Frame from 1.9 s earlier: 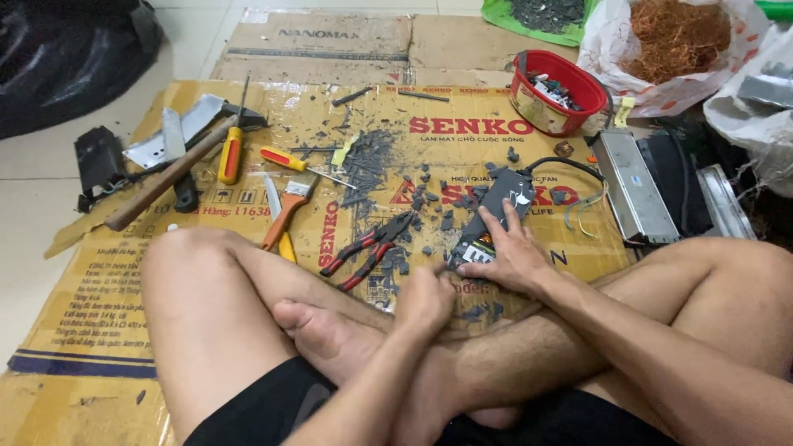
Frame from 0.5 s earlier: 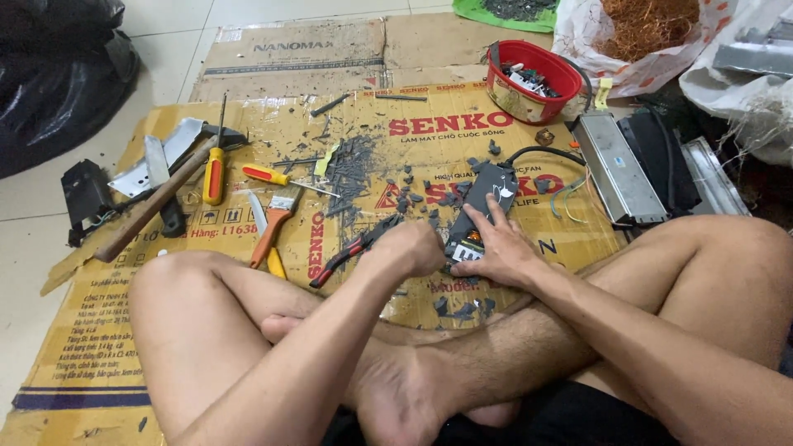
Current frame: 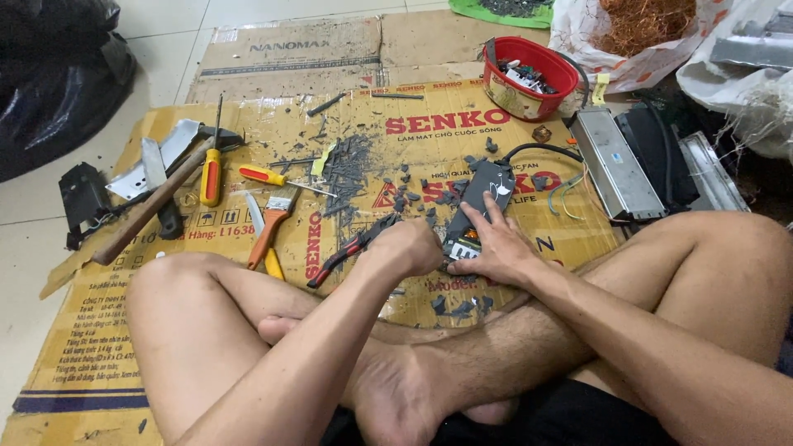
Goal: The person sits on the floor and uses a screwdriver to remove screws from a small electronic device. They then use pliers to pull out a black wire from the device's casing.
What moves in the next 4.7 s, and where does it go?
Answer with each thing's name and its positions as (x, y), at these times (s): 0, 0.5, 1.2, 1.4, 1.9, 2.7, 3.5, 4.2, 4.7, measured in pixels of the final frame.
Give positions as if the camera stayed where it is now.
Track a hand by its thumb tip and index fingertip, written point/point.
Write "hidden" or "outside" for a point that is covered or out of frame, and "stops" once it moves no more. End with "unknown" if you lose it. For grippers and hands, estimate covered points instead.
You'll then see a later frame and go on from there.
left hand: (436, 254)/(434, 260) (443, 251)/(430, 254) (468, 262)/(462, 269) (460, 261)/(450, 267) (422, 273)/(430, 272) (434, 279)/(434, 278) (424, 281)/(426, 283) (425, 279)/(429, 272) (425, 287)/(434, 280)
right hand: (451, 271)/(465, 206) (455, 268)/(465, 205) (474, 259)/(465, 207) (474, 268)/(464, 205) (445, 263)/(476, 201) (456, 225)/(458, 212) (480, 179)/(483, 180) (462, 214)/(477, 192) (452, 244)/(495, 197)

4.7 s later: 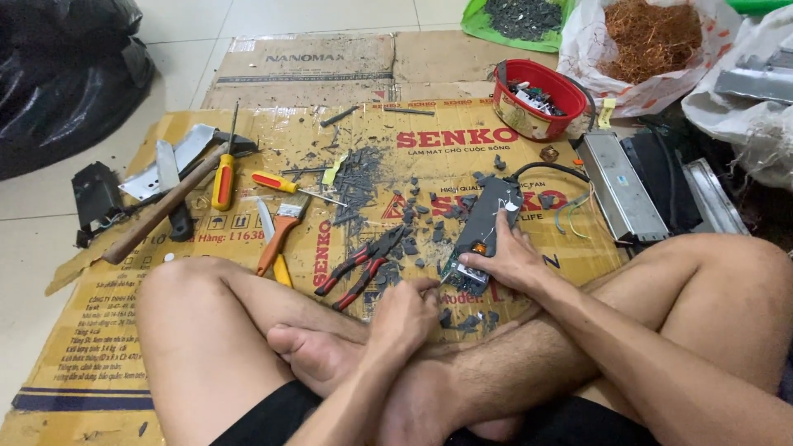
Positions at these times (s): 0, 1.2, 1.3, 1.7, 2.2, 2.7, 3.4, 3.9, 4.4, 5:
thin metal-shaft screwdriver: (439, 285) (440, 285) (440, 285) (438, 290) (442, 287) (444, 285) (406, 260) (440, 280) hidden hidden
left hand: (434, 298)/(442, 292) (453, 306)/(448, 300) (447, 298)/(446, 291) (430, 299)/(439, 296) (444, 301)/(450, 298) (442, 297)/(449, 294) (410, 272)/(413, 266) (434, 292)/(445, 289) (449, 298)/(447, 292) (462, 284)/(464, 286)
right hand: (461, 257)/(503, 212) (461, 264)/(497, 206) (461, 263)/(496, 204) (459, 266)/(494, 213) (460, 264)/(494, 211) (459, 261)/(492, 210) (459, 261)/(492, 210) (464, 263)/(489, 213) (467, 262)/(490, 210) (470, 259)/(486, 207)

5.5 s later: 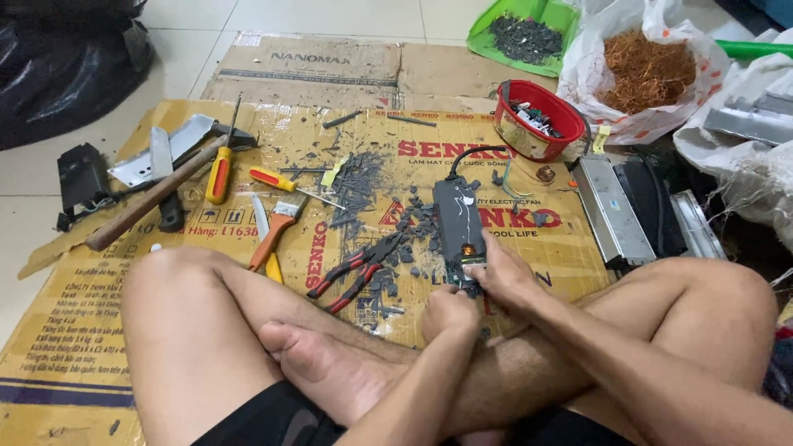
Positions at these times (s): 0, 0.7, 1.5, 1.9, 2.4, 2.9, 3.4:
left hand: (464, 297)/(465, 293) (429, 293)/(428, 298) (443, 290)/(431, 299) (472, 304)/(461, 309) (476, 300)/(456, 291) (435, 296)/(435, 296) (437, 314)/(440, 313)
right hand: (466, 274)/(483, 241) (455, 283)/(480, 291) (461, 286)/(482, 284) (460, 292)/(484, 285) (448, 284)/(477, 287) (458, 281)/(482, 284) (457, 282)/(480, 287)

